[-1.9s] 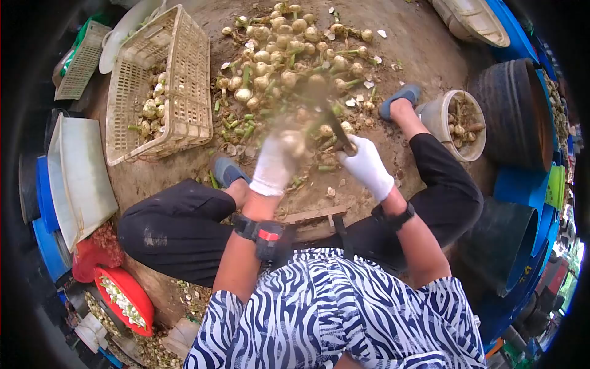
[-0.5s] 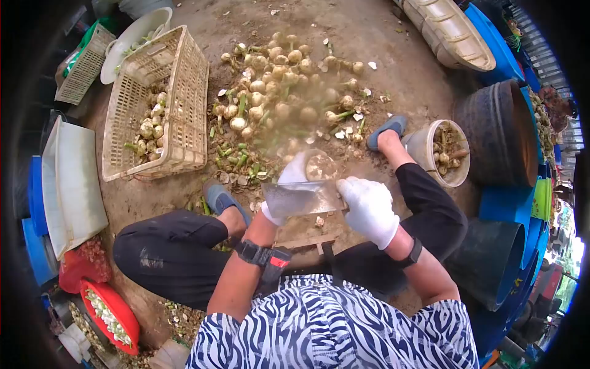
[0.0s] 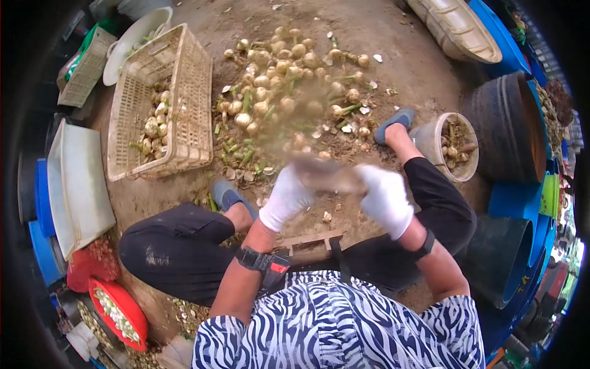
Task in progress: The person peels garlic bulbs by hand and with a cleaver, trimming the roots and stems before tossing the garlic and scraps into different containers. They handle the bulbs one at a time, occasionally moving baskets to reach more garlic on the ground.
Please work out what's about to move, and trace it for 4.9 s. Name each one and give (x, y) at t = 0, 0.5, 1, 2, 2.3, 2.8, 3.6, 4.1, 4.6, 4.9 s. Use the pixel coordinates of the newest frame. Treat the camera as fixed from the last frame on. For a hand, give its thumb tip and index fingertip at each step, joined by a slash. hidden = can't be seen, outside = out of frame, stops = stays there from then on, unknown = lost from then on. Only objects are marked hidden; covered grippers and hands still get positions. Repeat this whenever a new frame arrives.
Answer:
steel cleaver: (327, 177) (358, 145) (353, 145) (330, 176) (363, 143) (329, 152) (350, 143) (383, 119) (345, 174) (337, 184)
garlic bulb: (309, 163) (290, 149) (160, 121) hidden hidden hidden hidden hidden hidden hidden
garlic bulb: hidden hidden hidden (340, 156) (323, 175) (298, 146) hidden hidden hidden hidden
garlic bulb: hidden hidden hidden hidden hidden hidden hidden (358, 153) (350, 152) (349, 162)
left hand: (327, 192)/(321, 160) (302, 158)/(297, 135) (186, 127)/(213, 105) (344, 165)/(344, 145) (334, 187)/(325, 158) (281, 142)/(285, 129) (311, 150)/(306, 145) (363, 168)/(354, 138) (355, 171)/(353, 147) (355, 175)/(354, 153)
right hand: (364, 187)/(359, 176) (352, 181)/(352, 176) (346, 178)/(345, 174) (369, 186)/(363, 172) (379, 169)/(378, 160) (344, 183)/(343, 175) (354, 157)/(358, 148) (365, 147)/(362, 138) (382, 194)/(380, 175) (377, 193)/(376, 187)

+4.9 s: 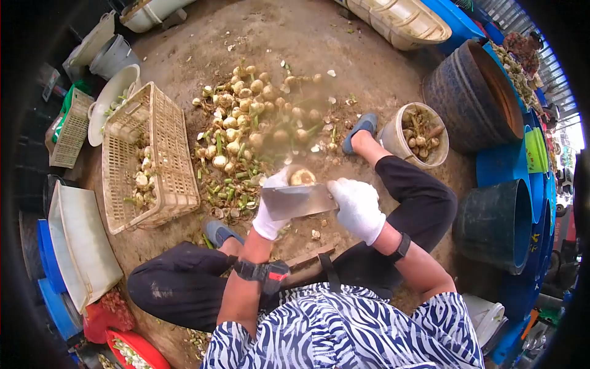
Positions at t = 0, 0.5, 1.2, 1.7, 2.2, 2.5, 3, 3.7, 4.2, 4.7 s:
steel cleaver: (299, 201) (312, 170) (327, 141) (307, 166) (317, 169) (285, 204) (283, 203) (310, 159) (313, 157) (310, 174)
garlic bulb: (302, 179) (276, 170) hidden hidden hidden hidden hidden hidden hidden hidden
garlic bulb: hidden hidden (261, 178) (296, 177) (305, 180) (299, 186) (282, 186) (264, 186) (137, 164) hidden
left hand: (310, 189)/(305, 170) (288, 179)/(280, 157) (260, 180)/(256, 176) (303, 184)/(299, 171) (321, 188)/(312, 172) (306, 182)/(307, 175) (289, 202)/(280, 182) (276, 187)/(269, 170) (162, 169)/(175, 154) (246, 152)/(240, 145)
right hand: (338, 200)/(334, 195) (332, 193)/(328, 178) (326, 175)/(328, 170) (310, 179)/(314, 166) (320, 187)/(318, 171) (328, 209)/(328, 204) (323, 199)/(316, 193) (324, 186)/(322, 177) (316, 189)/(315, 187) (316, 190)/(316, 182)

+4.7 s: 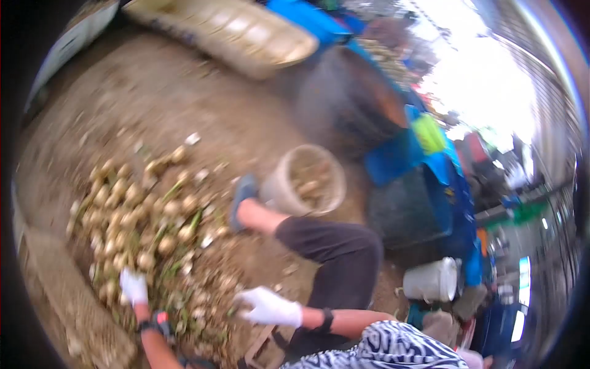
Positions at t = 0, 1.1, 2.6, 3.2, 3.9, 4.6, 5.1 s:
steel cleaver: (226, 297) (276, 234) (229, 276) (223, 294) (210, 255) (215, 343) (228, 337)
garlic bulb: hidden hidden (238, 352) (186, 348) hidden hidden hidden
garlic bulb: hidden hidden hidden hidden (159, 311) (205, 322) (217, 338)
left hand: (144, 277)/(133, 270) (172, 268)/(164, 260) (252, 352)/(219, 333) (187, 348)/(185, 333) (162, 309)/(159, 301) (224, 327)/(194, 308) (237, 347)/(210, 330)
right hand: (242, 311)/(235, 300) (264, 275)/(258, 268) (259, 283)/(254, 279) (246, 328)/(239, 320) (214, 264)/(216, 253) (251, 326)/(237, 323) (253, 310)/(246, 310)

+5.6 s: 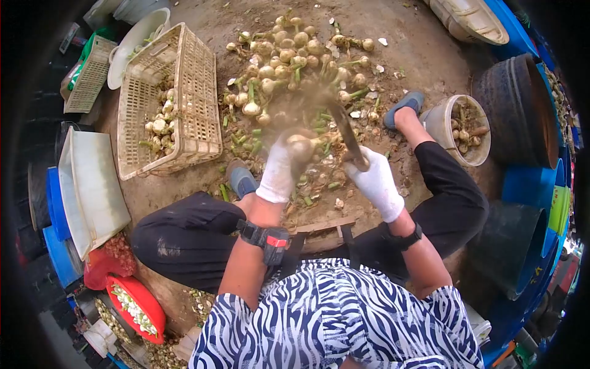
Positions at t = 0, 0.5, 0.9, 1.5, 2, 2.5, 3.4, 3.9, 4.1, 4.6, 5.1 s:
steel cleaver: (345, 130) (357, 120) (365, 112) (388, 107) (328, 164) (326, 174) (375, 124) (361, 137) (350, 135) (317, 169) (309, 167)
garlic bulb: hidden hidden (302, 115) (347, 138) (330, 136) (322, 153) hidden hidden hidden hidden hidden
garlic bulb: hidden hidden hidden hidden hidden hidden hidden hidden (310, 111) (332, 145) (323, 145)
left hand: (304, 142)/(309, 133) (268, 107)/(269, 100) (306, 116)/(301, 111) (361, 157)/(351, 119) (345, 154)/(330, 116) (326, 164)/(324, 141) (217, 112)/(218, 102) (274, 123)/(276, 116) (314, 118)/(307, 106) (335, 152)/(336, 133) (330, 159)/(323, 140)
right hand: (347, 164)/(345, 158) (352, 155)/(350, 150) (352, 139)/(351, 135) (367, 137)/(358, 130) (368, 172)/(364, 161) (366, 173)/(362, 167) (376, 157)/(377, 144) (360, 165)/(363, 156) (356, 151)/(357, 140) (359, 174)/(354, 164) (359, 169)/(355, 160)

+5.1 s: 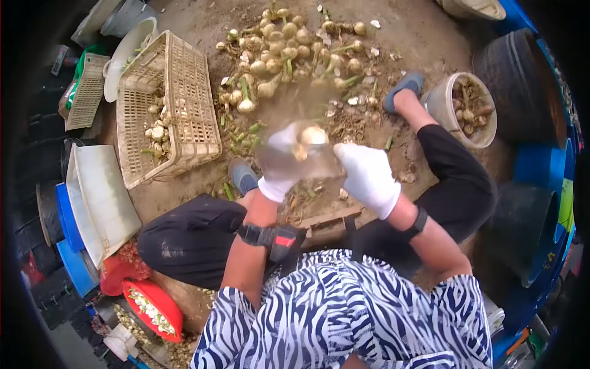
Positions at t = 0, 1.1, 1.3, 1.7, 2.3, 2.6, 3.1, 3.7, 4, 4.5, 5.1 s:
steel cleaver: (300, 161) (356, 114) (355, 109) (385, 86) (315, 164) (322, 163) (361, 115) (348, 133) (376, 103) (349, 122) (310, 164)
garlic bulb: hidden hidden hidden (346, 115) (330, 135) (322, 141) (275, 184) (167, 121) hidden hidden hidden
garlic bulb: hidden hidden hidden hidden hidden hidden hidden hidden hidden (318, 116) (316, 138)
left hand: (322, 152)/(313, 133) (267, 90)/(262, 79) (283, 87)/(279, 86) (355, 127)/(339, 97) (342, 149)/(330, 118) (330, 161)/(322, 128) (292, 201)/(279, 159) (147, 139)/(174, 99) (285, 121)/(282, 122) (320, 124)/(317, 106) (322, 154)/(318, 131)
right hand: (352, 159)/(347, 151) (349, 149)/(347, 144) (347, 136)/(347, 131) (360, 109)/(355, 103) (365, 175)/(356, 155) (360, 168)/(357, 160) (378, 140)/(374, 130) (355, 162)/(355, 154) (365, 143)/(365, 138) (357, 140)/(355, 128) (354, 170)/(347, 157)

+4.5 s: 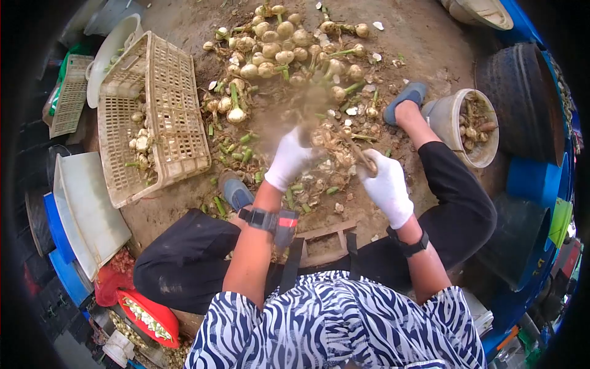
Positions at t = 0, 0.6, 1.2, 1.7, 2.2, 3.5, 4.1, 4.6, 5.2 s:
steel cleaver: (355, 149) (312, 200) (338, 165) (343, 163) (365, 143) (329, 202) (379, 155) (368, 126) (344, 103)
garlic bulb: (319, 138) (320, 171) (315, 187) (314, 173) (150, 134) hidden hidden hidden hidden
garlic bulb: hidden hidden hidden hidden hidden (339, 178) (299, 185) (140, 141) hidden
left hand: (321, 148)/(318, 125) (326, 188)/(322, 163) (327, 202)/(319, 172) (323, 185)/(328, 164) (177, 135)/(183, 125) (344, 192)/(340, 166) (311, 194)/(304, 156) (130, 160)/(147, 128) (321, 148)/(314, 133)
right hand: (362, 170)/(361, 157) (359, 207)/(353, 194) (367, 185)/(362, 173) (348, 190)/(346, 173) (371, 181)/(370, 174) (371, 205)/(369, 198) (381, 181)/(379, 170) (364, 170)/(363, 166) (338, 129)/(340, 122)

